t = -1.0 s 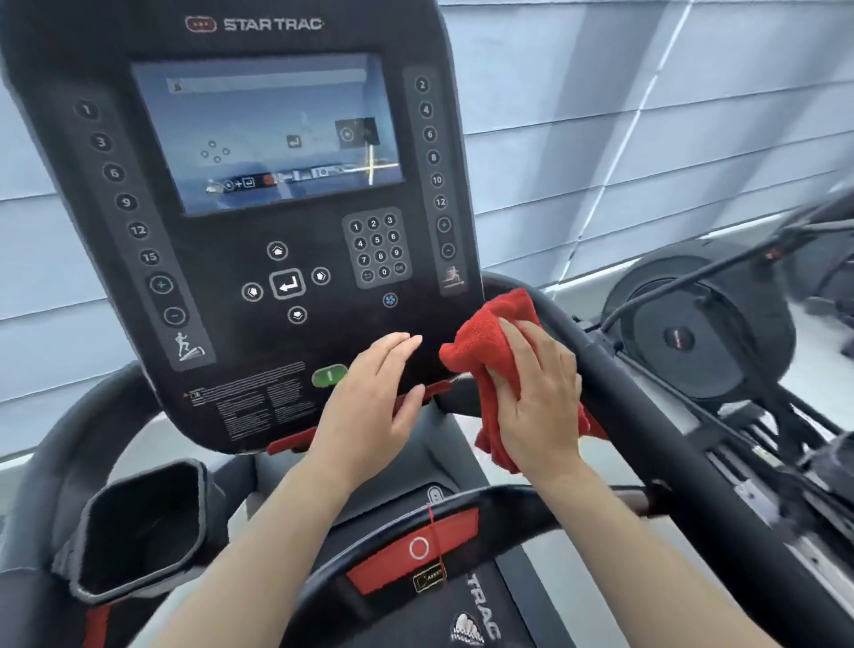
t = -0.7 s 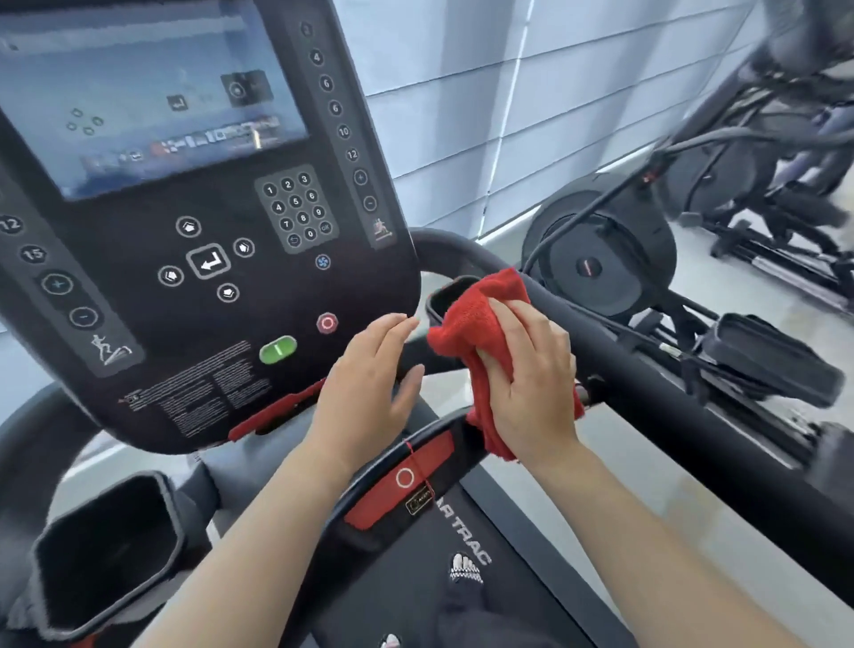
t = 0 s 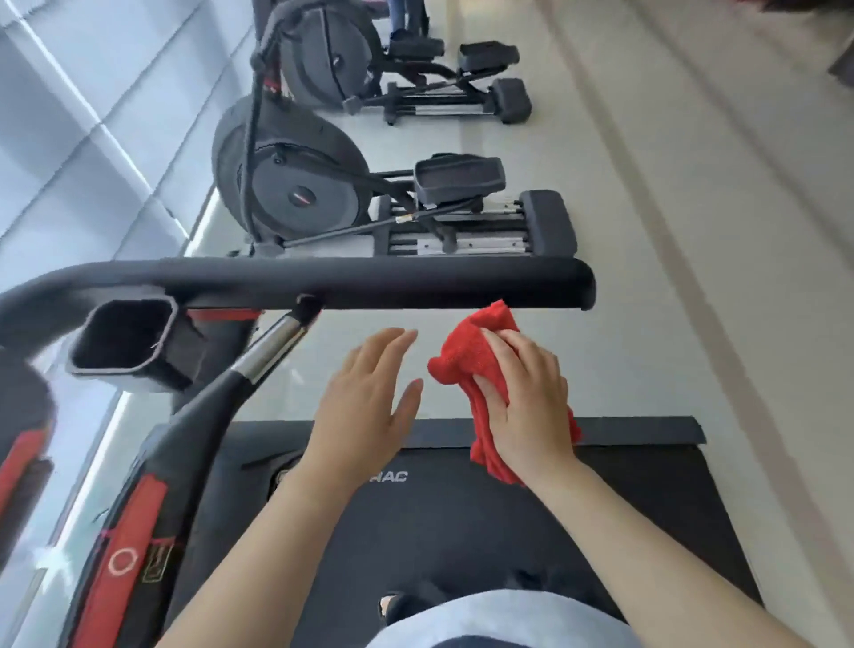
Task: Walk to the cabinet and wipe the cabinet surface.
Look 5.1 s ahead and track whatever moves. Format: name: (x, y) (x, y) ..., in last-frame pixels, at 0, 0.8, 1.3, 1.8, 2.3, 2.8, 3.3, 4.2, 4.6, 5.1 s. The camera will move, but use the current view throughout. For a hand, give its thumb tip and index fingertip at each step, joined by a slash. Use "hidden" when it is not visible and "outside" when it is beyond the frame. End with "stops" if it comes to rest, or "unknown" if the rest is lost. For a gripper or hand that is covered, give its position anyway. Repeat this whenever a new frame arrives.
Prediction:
red cloth: (487, 377) outside outside outside outside outside outside outside outside outside
left hand: (419, 378)/(411, 335) outside outside outside outside outside outside outside outside outside
right hand: (477, 372)/(486, 332) outside outside outside outside outside outside outside outside outside

